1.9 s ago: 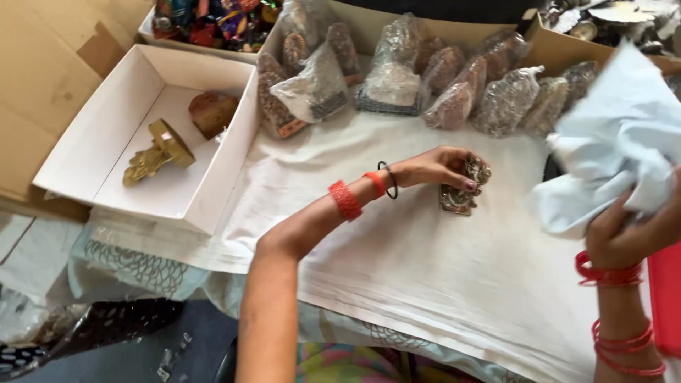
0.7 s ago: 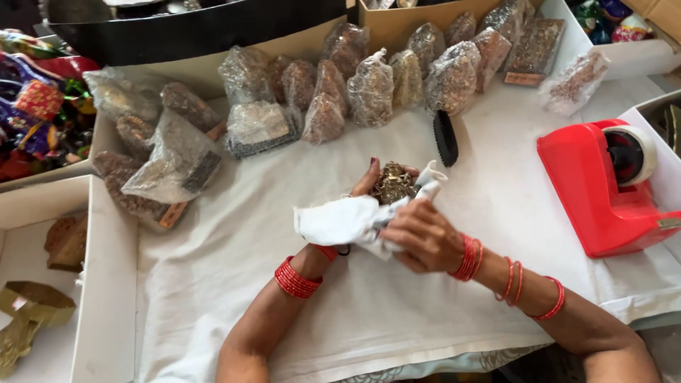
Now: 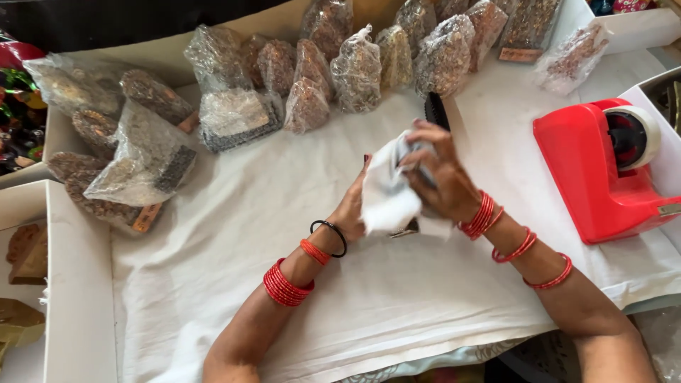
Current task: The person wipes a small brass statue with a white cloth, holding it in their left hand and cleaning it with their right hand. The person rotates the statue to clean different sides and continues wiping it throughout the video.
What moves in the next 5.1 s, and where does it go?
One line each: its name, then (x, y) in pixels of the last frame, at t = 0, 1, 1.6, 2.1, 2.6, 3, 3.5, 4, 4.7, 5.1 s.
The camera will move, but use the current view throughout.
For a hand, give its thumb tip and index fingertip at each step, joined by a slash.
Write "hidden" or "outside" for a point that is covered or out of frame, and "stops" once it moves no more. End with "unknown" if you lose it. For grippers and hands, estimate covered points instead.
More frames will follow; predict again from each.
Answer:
small brass statue: (403, 226) (391, 202) (369, 188) (377, 198) (381, 182) (371, 171) (352, 180) (352, 187) (350, 189) (352, 172)
white wiping cloth: (394, 189) (403, 216) (411, 187) (401, 201) (389, 207) (392, 204) (380, 197) (373, 197) (374, 200) (368, 203)
left hand: (358, 154)/(405, 160) (364, 163)/(401, 177) (331, 148)/(379, 156) (353, 155)/(396, 168) (343, 154)/(389, 167) (337, 150)/(384, 156) (312, 137)/(359, 131) (321, 140)/(361, 142) stops
right hand: (397, 183)/(400, 176) (397, 213)/(380, 213) (413, 189)/(407, 182) (394, 208)/(395, 199) (391, 214)/(382, 208) (387, 201)/(375, 197) (368, 168)/(346, 156) (361, 183)/(347, 166) (364, 179)/(355, 168) (359, 187)/(346, 174)

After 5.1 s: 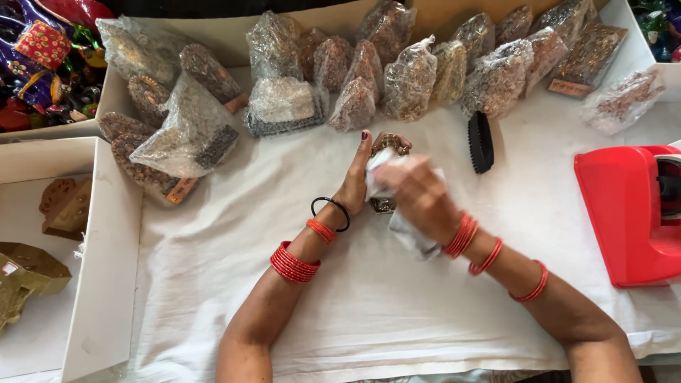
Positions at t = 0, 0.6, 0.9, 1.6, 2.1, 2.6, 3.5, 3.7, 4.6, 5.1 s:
small brass statue: (385, 170) (381, 180) (381, 185) (383, 183) (386, 180) (392, 173) (379, 167) (373, 160) (369, 148) (372, 153)
white wiping cloth: (401, 202) (413, 199) (405, 209) (404, 209) (414, 199) (432, 174) (415, 197) (412, 195) stops
left hand: (362, 135)/(399, 142) (362, 132)/(401, 136) (363, 130)/(403, 139) (365, 132)/(406, 138) (360, 133)/(409, 139) (358, 130)/(407, 141) (352, 126)/(393, 137) (346, 126)/(384, 129) (348, 127)/(377, 123) (350, 127)/(378, 122)
right hand: (393, 185)/(385, 170) (396, 171)/(393, 159) (395, 176)/(385, 168) (394, 176)/(385, 168) (401, 169)/(392, 152) (437, 136)/(437, 112) (404, 171)/(393, 158) (409, 166)/(398, 154) (383, 199)/(371, 190) (381, 202)/(370, 199)

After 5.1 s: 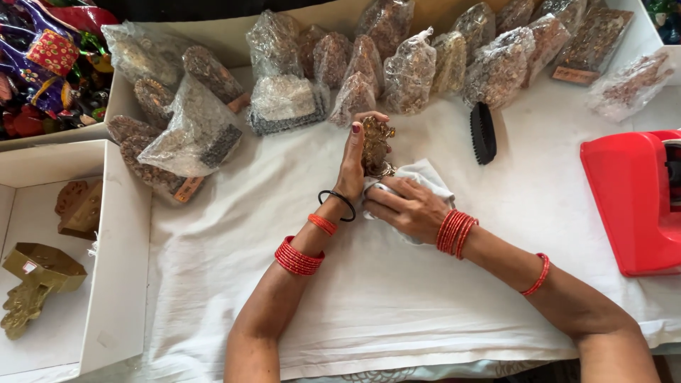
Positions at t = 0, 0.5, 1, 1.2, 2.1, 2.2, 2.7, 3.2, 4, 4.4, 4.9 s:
small brass statue: (376, 149) (376, 145) (360, 134) (368, 133) (391, 141) (385, 141) (381, 149) (383, 148) (383, 145) stops
white wiping cloth: (413, 188) (410, 198) (417, 195) (421, 192) (414, 209) (410, 207) (415, 185) (407, 205) (418, 188) (409, 196) (420, 183)
left hand: (352, 122)/(381, 117) (354, 121)/(382, 116) (351, 117)/(345, 114) (358, 117)/(358, 112) (401, 142)/(391, 102) (386, 134)/(391, 105) (366, 124)/(390, 108) (374, 128)/(395, 112) (381, 128)/(370, 116) (382, 129)/(366, 118) (374, 123)/(377, 117)
right hand: (386, 198)/(375, 195) (394, 189)/(382, 182) (409, 167)/(402, 148) (411, 157)/(410, 140) (404, 173)/(393, 159) (401, 176)/(387, 165) (406, 162)/(397, 154) (403, 172)/(392, 162) (397, 186)/(387, 179) (412, 165)/(401, 156) (394, 188)/(385, 180)

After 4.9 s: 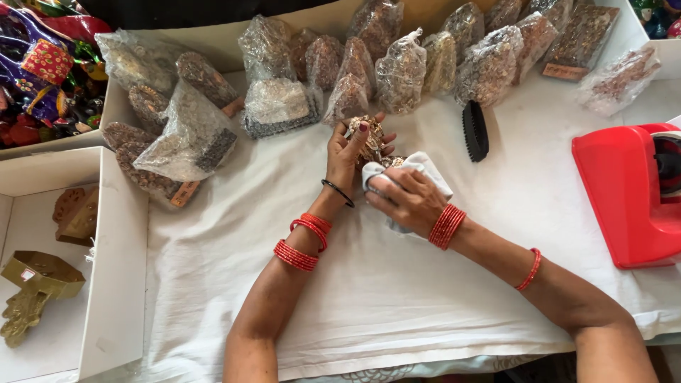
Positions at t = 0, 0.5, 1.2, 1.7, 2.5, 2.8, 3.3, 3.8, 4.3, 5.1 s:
small brass statue: (371, 144) (377, 143) (376, 148) (383, 143) (388, 169) (392, 148) (393, 144) (389, 171) stops
white wiping cloth: (410, 183) (410, 184) (406, 202) (403, 199) (406, 191) (396, 194) (404, 195) (412, 192) (412, 188) (411, 186)
left hand: (362, 125)/(365, 119) (369, 129)/(378, 122) (359, 125)/(373, 117) (366, 128)/(379, 121) (375, 133)/(405, 119) (370, 128)/(397, 110) (372, 126)/(403, 113) (373, 125)/(405, 117) (371, 127)/(400, 123) (357, 125)/(407, 122)
right hand: (385, 189)/(376, 181) (383, 190)/(375, 183) (401, 165)/(396, 154) (387, 189)/(378, 188) (405, 149)/(388, 138) (401, 171)/(376, 163) (400, 166)/(381, 158) (405, 151)/(384, 146) (405, 146)/(384, 140) (403, 148)/(384, 137)

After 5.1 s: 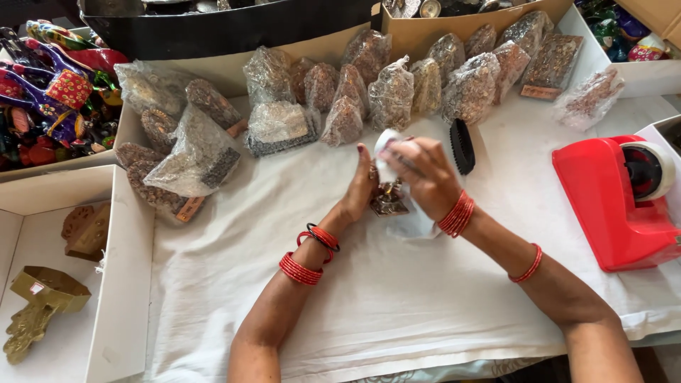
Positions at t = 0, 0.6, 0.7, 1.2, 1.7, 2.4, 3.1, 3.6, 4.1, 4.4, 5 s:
white wiping cloth: (409, 202) (412, 196) (408, 202) (415, 200) (416, 196) (424, 200) (418, 211) (417, 215) (415, 214) (416, 209) (414, 217)
left hand: (357, 146)/(403, 143) (363, 146)/(400, 153) (356, 144)/(395, 148) (358, 146)/(392, 158) (362, 147)/(395, 158) (359, 146)/(391, 161) (358, 146)/(392, 160) (360, 147)/(392, 163) (357, 147)/(389, 162) (354, 147)/(387, 161) (356, 146)/(392, 155)
right hand: (400, 167)/(382, 157) (417, 158)/(395, 147) (410, 170)/(389, 160) (407, 173)/(395, 165) (404, 166)/(399, 157) (405, 170)/(392, 164) (412, 204)/(394, 196) (416, 200)/(397, 192) (412, 197)/(397, 189) (409, 177)/(396, 173) (401, 185)/(383, 179)

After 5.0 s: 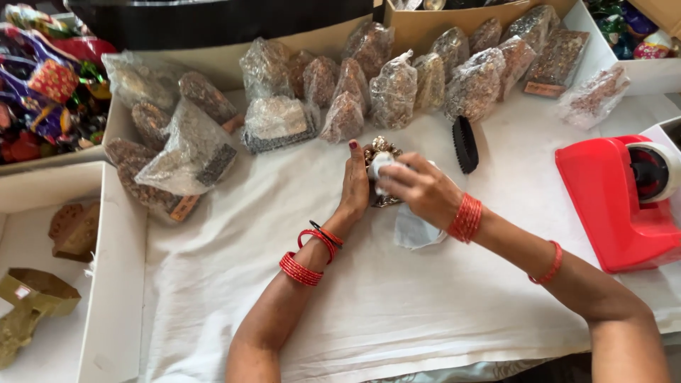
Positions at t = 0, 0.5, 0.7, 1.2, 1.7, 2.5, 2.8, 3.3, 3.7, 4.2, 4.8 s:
white wiping cloth: (411, 213) (418, 178) (413, 196) (416, 192) (417, 182) (418, 180) (413, 185) (412, 182) (412, 184) (408, 184) (416, 182)
left hand: (352, 140)/(389, 150) (345, 141)/(392, 140) (347, 143)/(389, 139) (349, 145)/(388, 144) (344, 137)/(387, 139) (342, 136)/(394, 134) (346, 136)/(390, 135) (349, 137)/(390, 135) (353, 138)/(397, 144) (360, 135)/(398, 141) (359, 137)/(391, 148)
right hand: (398, 181)/(380, 175) (390, 189)/(375, 184) (391, 173)/(376, 169) (389, 164)/(377, 160) (391, 144)/(374, 145) (390, 185)/(376, 182) (396, 150)/(380, 152) (399, 146)/(382, 147) (413, 152)/(390, 151) (411, 170)/(391, 164) (408, 154)/(388, 145)

